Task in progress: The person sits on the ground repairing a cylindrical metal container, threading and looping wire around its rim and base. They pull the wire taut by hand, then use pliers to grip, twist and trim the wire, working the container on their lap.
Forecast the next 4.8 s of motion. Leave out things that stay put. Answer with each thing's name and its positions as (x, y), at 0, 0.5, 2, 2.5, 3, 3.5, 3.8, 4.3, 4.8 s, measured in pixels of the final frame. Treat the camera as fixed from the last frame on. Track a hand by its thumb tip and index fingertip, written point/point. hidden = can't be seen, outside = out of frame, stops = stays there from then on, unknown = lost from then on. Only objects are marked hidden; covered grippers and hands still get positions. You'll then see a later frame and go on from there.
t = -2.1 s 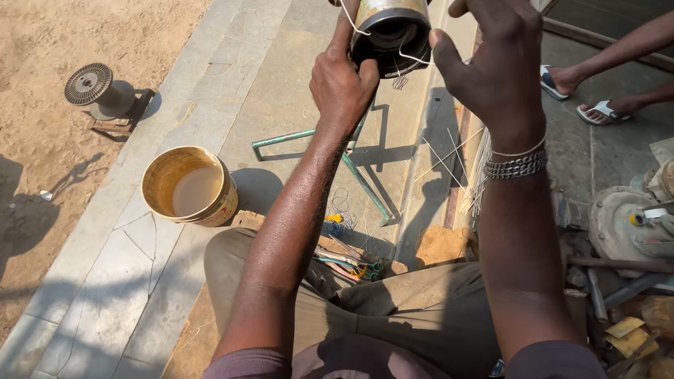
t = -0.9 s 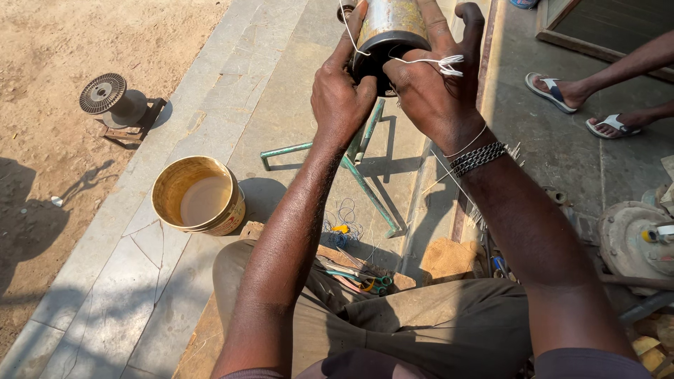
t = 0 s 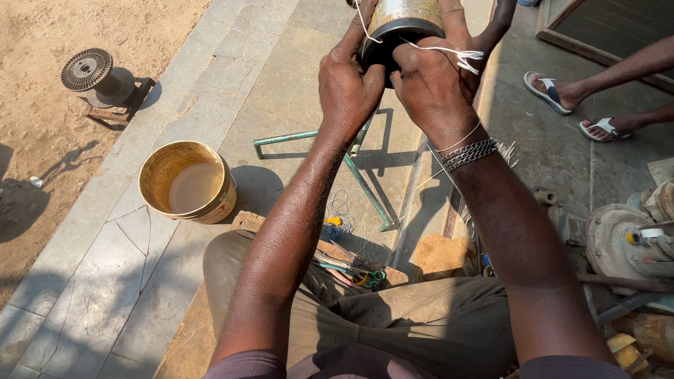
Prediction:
steel cylindrical motor casing: (405, 18) (398, 17) outside outside outside outside outside outside outside
bunch of white lead wires: (442, 49) (434, 43) (457, 31) (436, 27) (436, 24) (461, 33) (463, 36) (457, 36) (467, 49)
left hand: (370, 63)/outside (401, 124)/(379, 65) (382, 46)/outside (368, 36)/outside (372, 34)/outside (383, 45)/outside (383, 46)/outside (382, 52)/outside (390, 40)/outside
right hand: (391, 73)/(400, 60) (389, 58)/(394, 50) (407, 47)/(412, 40) (392, 45)/(394, 36) (393, 34)/(392, 29) (418, 84)/(408, 63) (408, 90)/(408, 51) (458, 112)/(447, 85) (441, 54)/(480, 8)

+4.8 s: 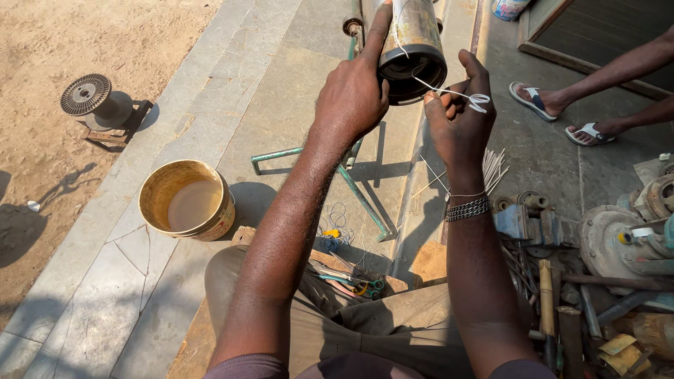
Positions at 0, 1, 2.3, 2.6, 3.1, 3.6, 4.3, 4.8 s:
steel cylindrical motor casing: (405, 34) (422, 61) (400, 50) (392, 36) (396, 39) (386, 41) (380, 41) (389, 43)
bunch of white lead wires: (453, 93) (457, 96) (451, 96) (435, 97) (435, 95) (427, 90) (415, 93) (423, 91)
left hand: (381, 81)/(379, 7) (382, 79)/(388, 42) (366, 90)/(367, 17) (355, 86)/(361, 16) (361, 93)/(359, 24) (352, 89)/(350, 38) (351, 81)/(345, 48) (351, 82)/(354, 28)
right hand: (429, 94)/(462, 54) (424, 90)/(440, 44) (419, 75)/(435, 28) (406, 78)/(428, 28) (407, 86)/(430, 24) (404, 76)/(420, 15) (394, 78)/(419, 11) (407, 83)/(423, 14)

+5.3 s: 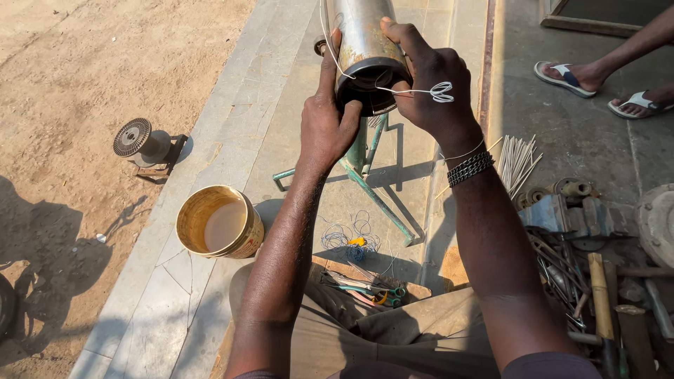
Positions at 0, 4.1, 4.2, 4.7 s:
steel cylindrical motor casing: (365, 42) (378, 2) (387, 3) (382, 18)
bunch of white lead wires: (417, 91) (470, 106) (458, 102) (489, 119)
left hand: (350, 103)/(329, 38) (488, 87)/(513, 45) (469, 78)/(483, 69) (468, 68)/(504, 27)
right hand: (401, 79)/(388, 22) (445, 122)/(482, 89) (449, 105)/(477, 84) (488, 122)/(497, 118)

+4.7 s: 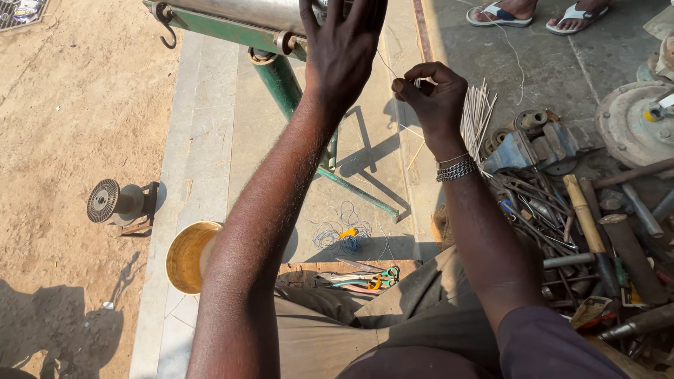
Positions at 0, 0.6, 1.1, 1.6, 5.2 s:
steel cylindrical motor casing: (253, 11) (251, 15) outside outside hidden
bunch of white lead wires: (398, 78) (537, 71) outside (490, 54) (433, 60)
left hand: (358, 35)/outside (384, 21)/(385, 30) (391, 22)/(379, 22) (385, 17)/(377, 19) unknown
right hand: (398, 81)/(405, 75) (657, 142)/outside (378, 37)/(383, 23) (572, 76)/(574, 82) (519, 26)/outside

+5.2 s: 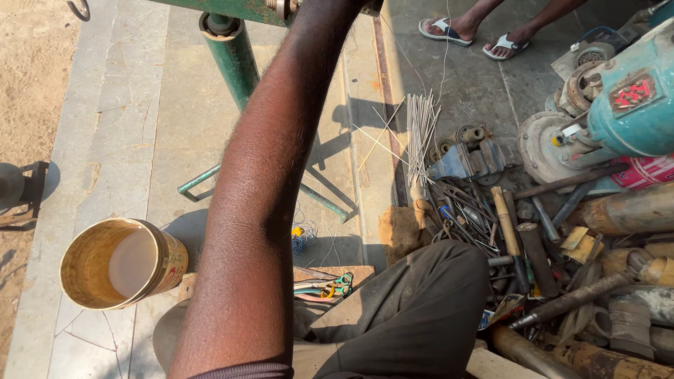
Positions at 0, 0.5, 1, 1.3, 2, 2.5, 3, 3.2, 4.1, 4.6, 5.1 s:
steel cylindrical motor casing: hidden hidden (345, 83) (99, 174) stops
bunch of white lead wires: (409, 63) (388, 86) (363, 112) (305, 159) (52, 366) (56, 359) (96, 318) (119, 321) (223, 235) (270, 184) (262, 196)
teal-handled cutting pliers: (312, 290) (312, 290) (312, 290) (312, 290) (312, 290) (312, 290) (283, 301) (279, 292) (283, 287) (295, 303) (294, 312)

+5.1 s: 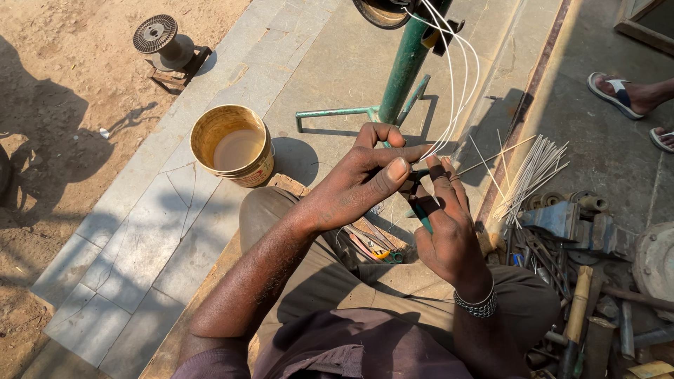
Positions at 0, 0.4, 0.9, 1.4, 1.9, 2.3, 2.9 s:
bunch of white lead wires: (459, 95) (462, 97) (460, 103) (455, 123) (455, 126) (444, 135) (407, 129)
teal-handled cutting pliers: (417, 202) (422, 202) (420, 205) (418, 212) (417, 212) (415, 220) (428, 209)
left hand: (405, 174)/(426, 169) (414, 178)/(435, 154) (402, 184)/(410, 143) (389, 200)/(391, 200) (387, 201)/(387, 171) (394, 210)/(416, 188) (362, 206)/(391, 184)
right hand: (426, 224)/(411, 179) (436, 220)/(420, 192) (426, 225)/(403, 201) (425, 230)/(400, 208) (409, 220)/(415, 203) (401, 237)/(402, 217) (419, 225)/(441, 220)

